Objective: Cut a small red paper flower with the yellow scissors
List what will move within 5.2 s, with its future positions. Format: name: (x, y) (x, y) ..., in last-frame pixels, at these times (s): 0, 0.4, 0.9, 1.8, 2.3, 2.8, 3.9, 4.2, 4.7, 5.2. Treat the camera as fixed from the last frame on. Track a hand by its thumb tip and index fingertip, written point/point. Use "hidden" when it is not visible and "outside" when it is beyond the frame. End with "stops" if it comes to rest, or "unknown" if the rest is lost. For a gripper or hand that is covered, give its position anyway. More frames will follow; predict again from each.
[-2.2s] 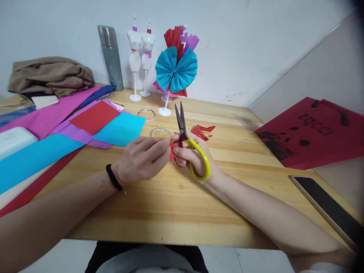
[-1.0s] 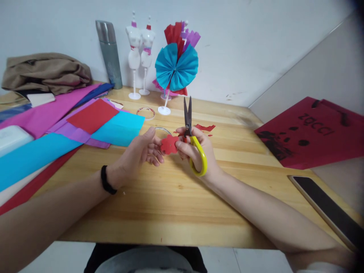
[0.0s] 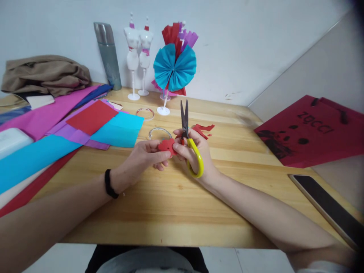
yellow-handled scissors: (188, 140) (186, 141) (185, 142) (185, 139) (187, 137) (184, 140) (176, 152) stops
small red paper flower: (167, 148) (163, 148) (162, 147) (164, 151) (166, 149) (159, 136) (154, 128) stops
left hand: (174, 156)/(171, 155) (170, 151)/(164, 157) (171, 149)/(167, 153) (172, 156)/(168, 159) (169, 150)/(166, 156) (165, 135)/(161, 140) (161, 128)/(158, 135) (162, 128)/(157, 136) stops
right hand: (166, 146)/(175, 134) (167, 148)/(173, 136) (165, 147)/(172, 138) (165, 147)/(171, 137) (167, 146)/(173, 135) (173, 140)/(171, 141) (161, 158)/(162, 156) (159, 157)/(162, 155) stops

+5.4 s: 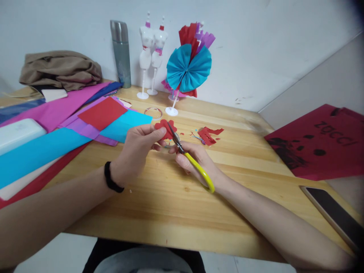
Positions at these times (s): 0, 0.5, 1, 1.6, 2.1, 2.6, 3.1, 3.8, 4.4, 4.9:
small red paper flower: (165, 129) (164, 129) (164, 129) (165, 130) (165, 131) (165, 131) (164, 132) (166, 135) stops
left hand: (171, 128)/(167, 137) (173, 129)/(167, 137) (170, 128)/(165, 137) (173, 128)/(166, 133) (172, 128)/(166, 135) (172, 128)/(167, 136) (172, 131)/(166, 137) (175, 136)/(168, 141) (175, 134)/(168, 140) (175, 137)/(167, 143)
right hand: (168, 156)/(171, 159) (169, 156)/(173, 160) (168, 155)/(173, 160) (168, 156)/(173, 160) (169, 156)/(174, 161) (169, 155)/(175, 161) (170, 155)/(177, 161) (171, 153)/(173, 160) (172, 154)/(177, 163) (176, 152)/(171, 161)

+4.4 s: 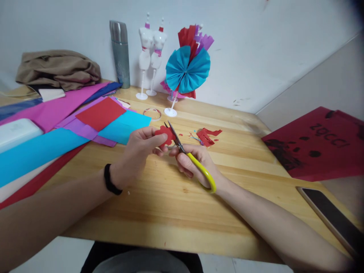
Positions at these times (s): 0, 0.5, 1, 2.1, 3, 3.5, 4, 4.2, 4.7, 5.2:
yellow-handled scissors: (185, 152) (185, 152) (185, 153) (185, 153) (197, 143) (195, 145) (195, 146) (195, 146) (198, 142) (194, 145)
small red paper flower: (165, 136) (166, 138) (167, 138) (168, 140) (170, 142) (173, 152) (173, 150) (173, 152) (175, 151) (172, 153)
left hand: (174, 135)/(166, 141) (174, 138)/(166, 144) (174, 140)/(168, 145) (176, 141)/(170, 147) (176, 144)/(170, 150) (181, 155)/(172, 161) (181, 154)/(174, 157) (179, 157)/(173, 160) (182, 161)/(176, 160) (178, 157)/(173, 159)
right hand: (170, 155)/(176, 164) (175, 154)/(170, 162) (175, 154)/(170, 163) (174, 155)/(175, 165) (179, 142)/(180, 139) (174, 148)/(179, 140) unknown

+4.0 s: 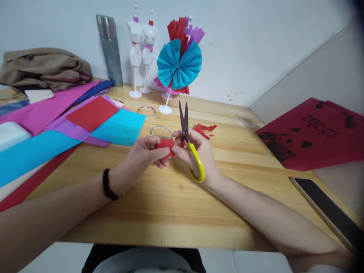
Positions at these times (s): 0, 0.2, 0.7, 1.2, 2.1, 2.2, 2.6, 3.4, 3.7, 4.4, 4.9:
yellow-handled scissors: (188, 143) (188, 143) (191, 138) (187, 142) (186, 142) (185, 143) (182, 150) (179, 152) stops
small red paper flower: (166, 148) (166, 150) (169, 149) (165, 151) (161, 136) (160, 135) (159, 133) (158, 136) stops
left hand: (175, 151)/(167, 155) (173, 155)/(167, 158) (175, 158)/(170, 158) (172, 154)/(167, 157) (168, 139)/(163, 141) (168, 138)/(163, 140) (165, 138)/(162, 140) (162, 141)/(161, 143) stops

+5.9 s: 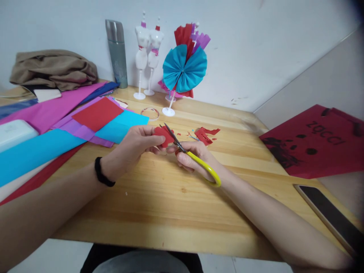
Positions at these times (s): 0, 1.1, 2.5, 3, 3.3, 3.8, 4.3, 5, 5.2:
small red paper flower: (164, 136) (167, 142) (167, 141) (165, 140) (164, 139) (161, 136) (158, 135) (154, 135) (153, 136)
left hand: (172, 140)/(166, 144) (175, 147)/(168, 153) (175, 147)/(171, 151) (172, 147)/(167, 152) (170, 147)/(166, 151) (165, 145)/(165, 144) (164, 142)/(163, 142) (158, 143)/(160, 145) (157, 143)/(159, 144)
right hand: (171, 157)/(173, 160) (173, 156)/(179, 166) (170, 154)/(171, 163) (173, 154)/(180, 169) (174, 154)/(177, 166) (174, 152)/(178, 165) (172, 154)/(182, 165) stops

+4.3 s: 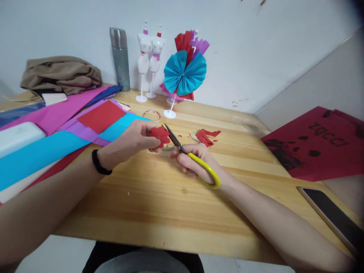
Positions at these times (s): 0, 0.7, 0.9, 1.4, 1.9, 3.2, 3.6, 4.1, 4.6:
yellow-handled scissors: (185, 152) (184, 154) (184, 154) (191, 147) (199, 142) (195, 143) (193, 143) (186, 154) (184, 155)
small red paper flower: (159, 136) (155, 137) (155, 137) (156, 137) (168, 144) (172, 150) (167, 143) (162, 139) (161, 141)
left hand: (165, 144)/(164, 144) (160, 145)/(161, 146) (158, 145)/(160, 145) (160, 144)/(160, 146) (174, 153)/(169, 153) (180, 155)/(176, 156) (173, 147)/(170, 149) (168, 144)/(166, 145) (166, 144)/(166, 146)
right hand: (173, 155)/(182, 166) (168, 160)/(182, 168) (167, 160)/(183, 168) (181, 145)/(180, 152) (175, 149)/(183, 138) (173, 149)/(182, 139) (181, 145)/(177, 145) (174, 162)/(173, 163) (169, 163)/(181, 166)

